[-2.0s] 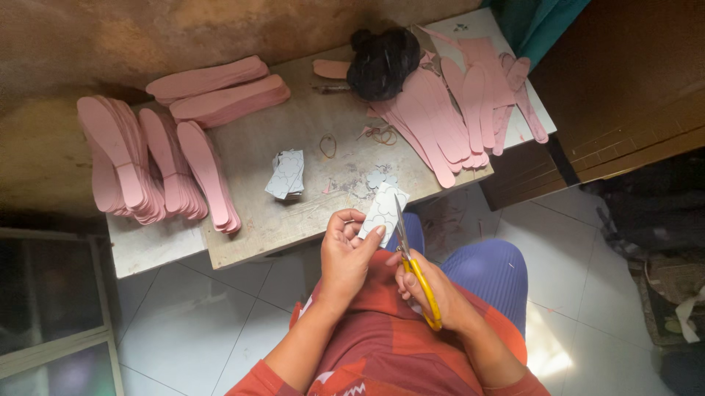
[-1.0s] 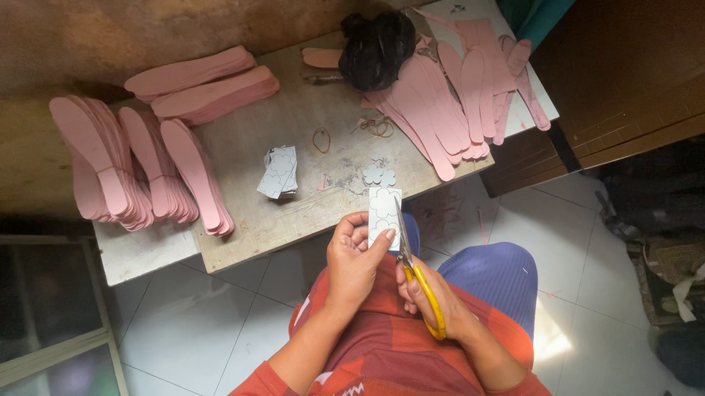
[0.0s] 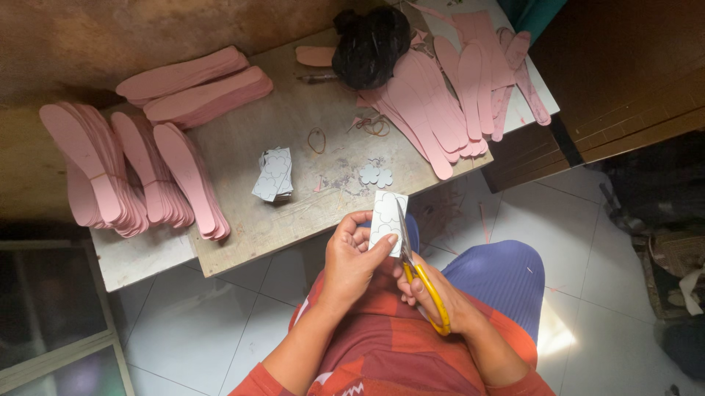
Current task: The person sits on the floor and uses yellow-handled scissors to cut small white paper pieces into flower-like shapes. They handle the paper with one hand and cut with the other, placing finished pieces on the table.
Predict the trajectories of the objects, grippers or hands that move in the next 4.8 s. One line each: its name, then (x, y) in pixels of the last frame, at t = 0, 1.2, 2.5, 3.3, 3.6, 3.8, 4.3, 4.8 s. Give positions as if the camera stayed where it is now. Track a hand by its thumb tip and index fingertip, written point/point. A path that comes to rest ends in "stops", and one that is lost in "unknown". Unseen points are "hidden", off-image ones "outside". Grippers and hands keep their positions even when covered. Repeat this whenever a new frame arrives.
white paper piece with traced flowers: (388, 222) (386, 206) (394, 221) (392, 231) (395, 233) stops
left hand: (392, 237)/(380, 216) (383, 228)/(364, 204) (383, 238)/(369, 210) (368, 231)/(358, 209) (374, 232)/(362, 208) (378, 234)/(366, 210) (377, 233)/(366, 208) (377, 233)/(371, 215)
right hand: (414, 279)/(395, 273) (408, 269)/(397, 272) (409, 276)/(394, 275) (403, 281)/(406, 291) (402, 284)/(402, 288) (404, 282)/(398, 286) (404, 281)/(405, 288) (417, 281)/(392, 284)

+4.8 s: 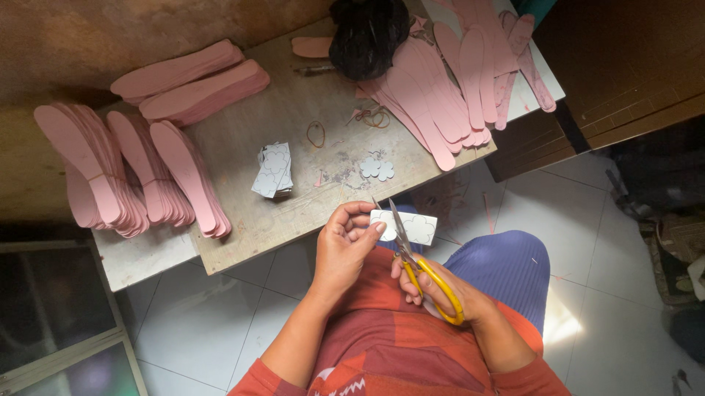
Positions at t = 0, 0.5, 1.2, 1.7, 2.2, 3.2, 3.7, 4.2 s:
yellow-handled scissors: (410, 257) (420, 255) (420, 258) (415, 250) (412, 244) (389, 238) (390, 243) (385, 243)
white paper piece with traced flowers: (403, 227) (410, 214) (410, 221) (403, 213) (396, 208) (371, 207) (375, 213) (369, 212)
left hand: (380, 226)/(373, 208) (399, 237)/(387, 226) (404, 239)/(403, 242) (399, 235)/(400, 237) (389, 220)/(388, 215) (362, 219)/(357, 206) (366, 222)/(361, 209) (356, 220)/(347, 202)
right hand: (421, 274)/(396, 278) (428, 273)/(400, 268) (425, 281)/(401, 234) (418, 272)/(394, 253) (412, 266)/(391, 248) (400, 256)/(383, 256) (403, 260)/(378, 261) (396, 252)/(380, 267)

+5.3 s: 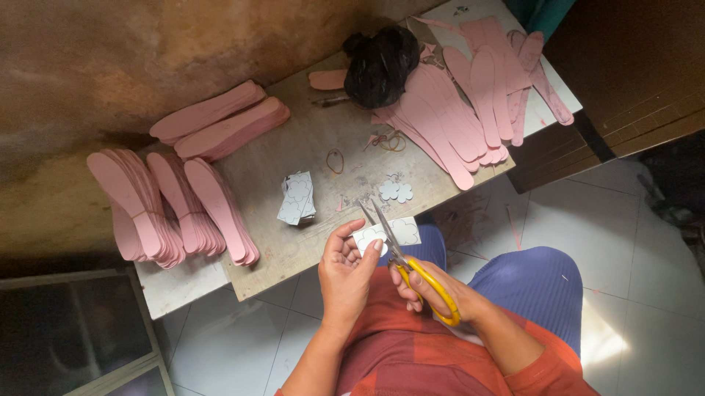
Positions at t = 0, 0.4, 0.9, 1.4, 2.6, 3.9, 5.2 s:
left hand: (377, 244)/(362, 221) (370, 243)/(355, 220) (379, 243)/(363, 219) (380, 244)/(365, 217) (375, 240)/(356, 214) (372, 238)/(347, 209) (376, 239)/(368, 228)

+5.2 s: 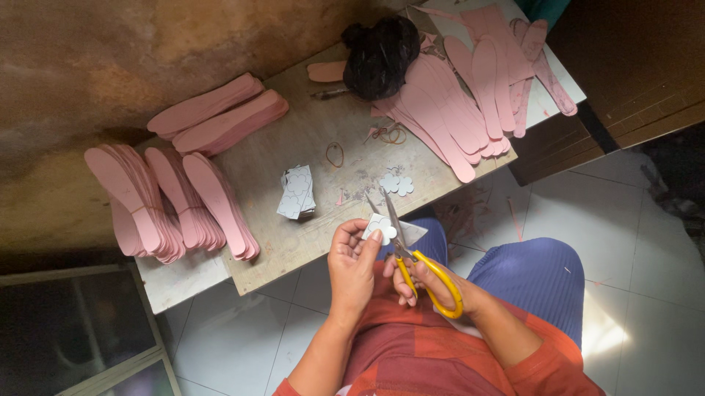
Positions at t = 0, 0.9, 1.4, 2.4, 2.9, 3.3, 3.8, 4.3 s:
yellow-handled scissors: (404, 253) (415, 259) (417, 261) (402, 242) (389, 234) (388, 231) (389, 218) (392, 220)
white paper piece with traced flowers: (382, 230) (398, 238) (400, 239) (382, 227) (364, 216) (356, 209) (360, 201) (358, 200)
left hand: (377, 232)/(369, 222) (391, 238)/(387, 240) (394, 239)/(390, 241) (381, 228)/(377, 217) (363, 217)/(357, 205) (350, 205)/(346, 196) (368, 202)/(357, 189) (363, 202)/(351, 188)
right hand: (420, 261)/(388, 274) (428, 276)/(400, 276) (421, 281)/(407, 278) (412, 260)/(394, 259) (400, 249)/(394, 256) (393, 242)/(393, 255) (395, 228)/(383, 237) (396, 230)/(392, 243)

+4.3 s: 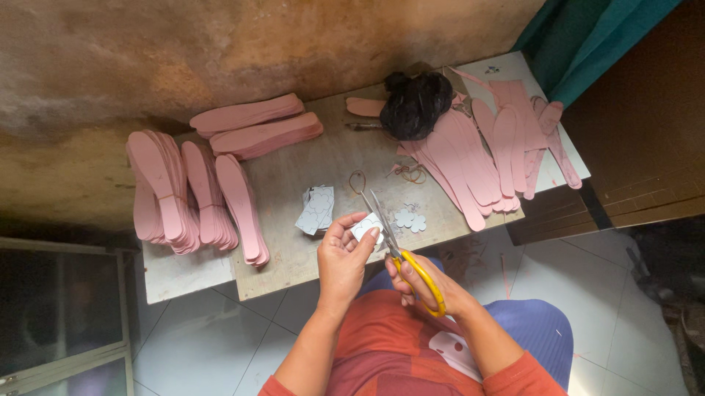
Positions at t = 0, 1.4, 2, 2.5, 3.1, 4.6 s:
yellow-handled scissors: (398, 254) (401, 265) stops
left hand: (373, 232)/(363, 216) (379, 238)/(362, 213) (372, 235)/(353, 211) (376, 237)/(356, 211) (369, 233)/(344, 207) (377, 238)/(354, 205)
right hand: (403, 264)/(393, 276) (401, 273)/(393, 280) (404, 276)/(395, 286) (407, 277)/(397, 287) (398, 277)/(398, 289) (403, 280)/(402, 293)

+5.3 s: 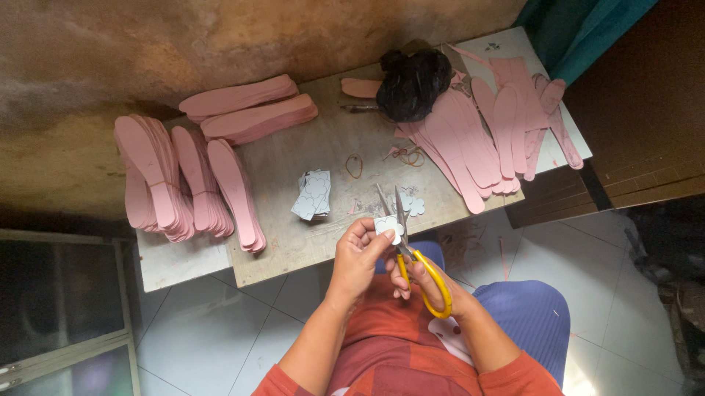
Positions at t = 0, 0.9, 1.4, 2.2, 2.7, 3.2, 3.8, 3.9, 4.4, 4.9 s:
white paper piece with traced flowers: (388, 229) (389, 228) (388, 230) (378, 229) (378, 230) (375, 227) (375, 228) (373, 227) (371, 223) (378, 225)
left hand: (390, 235)/(387, 230) (393, 233)/(391, 234) (389, 230)/(389, 224) (377, 226)/(375, 214) (379, 228)/(374, 212) (376, 225)/(367, 206) (376, 225)/(366, 205) (375, 225)/(365, 204) (367, 219)/(352, 199) (383, 228)/(371, 208)

